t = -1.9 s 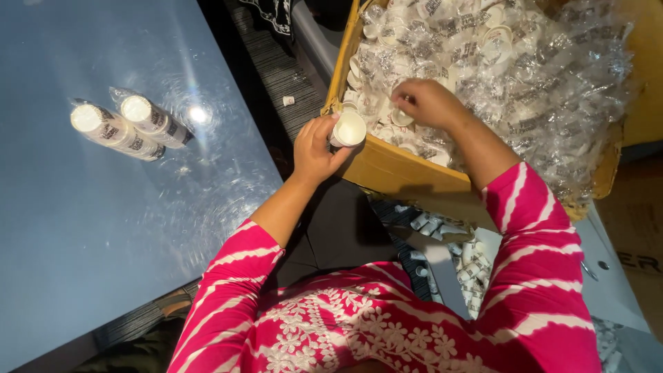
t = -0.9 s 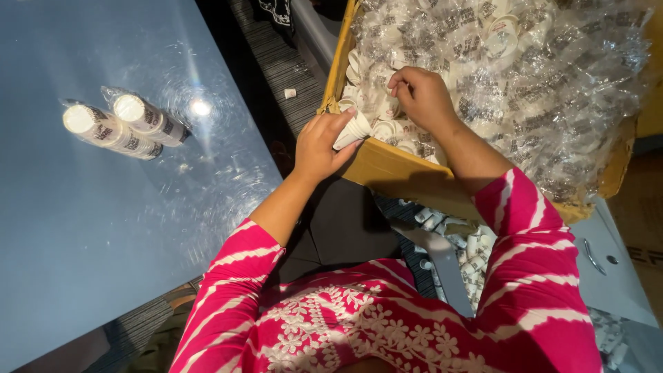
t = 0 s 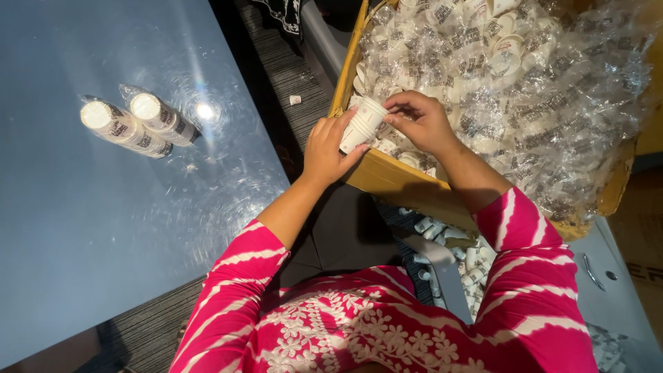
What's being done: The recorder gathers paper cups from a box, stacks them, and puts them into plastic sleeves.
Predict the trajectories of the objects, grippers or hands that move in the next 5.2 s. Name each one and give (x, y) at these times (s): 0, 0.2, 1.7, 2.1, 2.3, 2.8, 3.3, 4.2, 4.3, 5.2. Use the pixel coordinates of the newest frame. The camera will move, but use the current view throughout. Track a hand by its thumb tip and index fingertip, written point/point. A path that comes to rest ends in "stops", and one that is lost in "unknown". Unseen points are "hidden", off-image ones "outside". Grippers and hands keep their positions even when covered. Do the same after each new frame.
stack of white paper cups: (357, 131) (356, 136) (345, 137) (345, 134) (346, 134) (352, 133) (354, 136) (357, 136) (359, 139) (351, 138)
white paper cup: hidden hidden hidden hidden hidden hidden (385, 136) (402, 100) (382, 114) hidden
left hand: (367, 147)/(355, 108) (366, 146)/(357, 108) (364, 151)/(351, 125) (360, 146)/(343, 117) (360, 147)/(344, 116) (366, 148)/(343, 111) (365, 149)/(354, 115) (366, 150)/(357, 114) (368, 153)/(357, 117) (361, 153)/(352, 124)
right hand: (387, 121)/(385, 108) (380, 132)/(374, 121) (376, 114)/(368, 104) (420, 110)/(427, 89) (425, 105)/(431, 93) (373, 137)/(370, 131) (381, 144)/(379, 133) (403, 127)/(391, 110) (398, 124)/(383, 109) (380, 116)/(377, 105)

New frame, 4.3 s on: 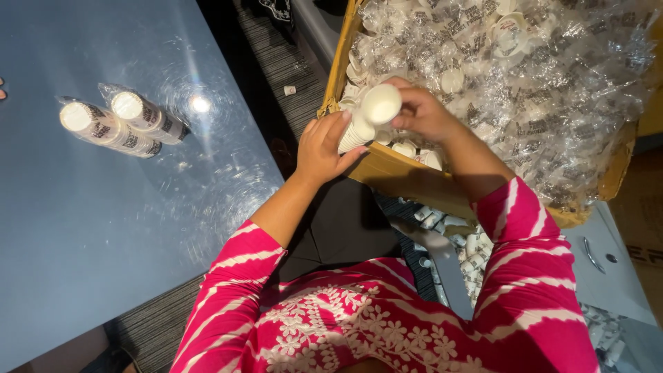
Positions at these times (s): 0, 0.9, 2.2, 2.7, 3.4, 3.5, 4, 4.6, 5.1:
white paper cup: hidden hidden hidden (390, 104) (369, 112) hidden hidden hidden hidden
right hand: (395, 116)/(379, 100) (377, 108)/(373, 97) (378, 105)/(381, 101) (401, 97)/(401, 96) (370, 125)/(376, 95) (372, 128)/(369, 97) (374, 133)/(370, 124) (381, 120)/(385, 110) (420, 70)/(419, 60)

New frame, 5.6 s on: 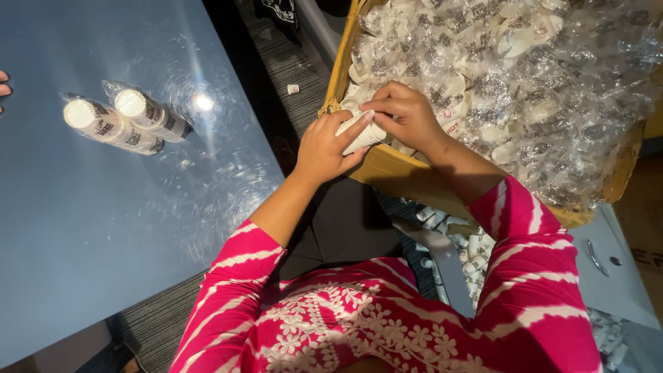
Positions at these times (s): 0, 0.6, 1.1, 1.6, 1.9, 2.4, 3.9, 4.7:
stack of white paper cups: (362, 132) (354, 119) (353, 118) (362, 126) (359, 122) (356, 116) stops
white paper cup: hidden (385, 108) (412, 85) (388, 101) (385, 110) hidden hidden hidden
left hand: (365, 148)/(369, 114) (356, 136)/(352, 98) (358, 134)/(352, 100) (360, 140)/(353, 108) (360, 143)/(360, 109) (355, 137)/(356, 99) (361, 141)/(368, 111) (358, 137)/(360, 101)
right hand: (373, 114)/(364, 105) (384, 119)/(389, 101) (423, 75)/(421, 68) (405, 83)/(396, 74) (388, 97)/(377, 87) (402, 104)/(392, 96) (374, 135)/(371, 119) (405, 101)/(402, 91)

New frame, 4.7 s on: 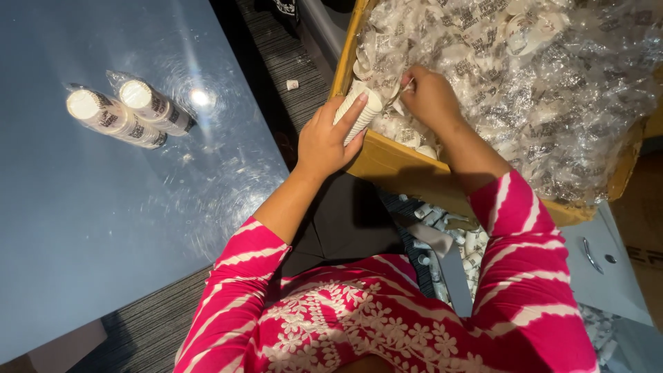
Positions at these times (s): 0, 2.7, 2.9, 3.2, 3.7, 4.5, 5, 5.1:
stack of white paper cups: (357, 113) (111, 218) (104, 228) (234, 196) (400, 153) (549, 118) (408, 109) (356, 136)
clear plastic sleeve: hidden hidden hidden hidden hidden (368, 26) (243, 135) (234, 155)
left hand: (362, 133)/(366, 96) (141, 219)/(77, 220) (137, 223)/(73, 227) (245, 210)/(199, 178) (368, 159)/(354, 118) (362, 38)/(356, 30) (234, 102)/(219, 110) (223, 118)/(212, 127)

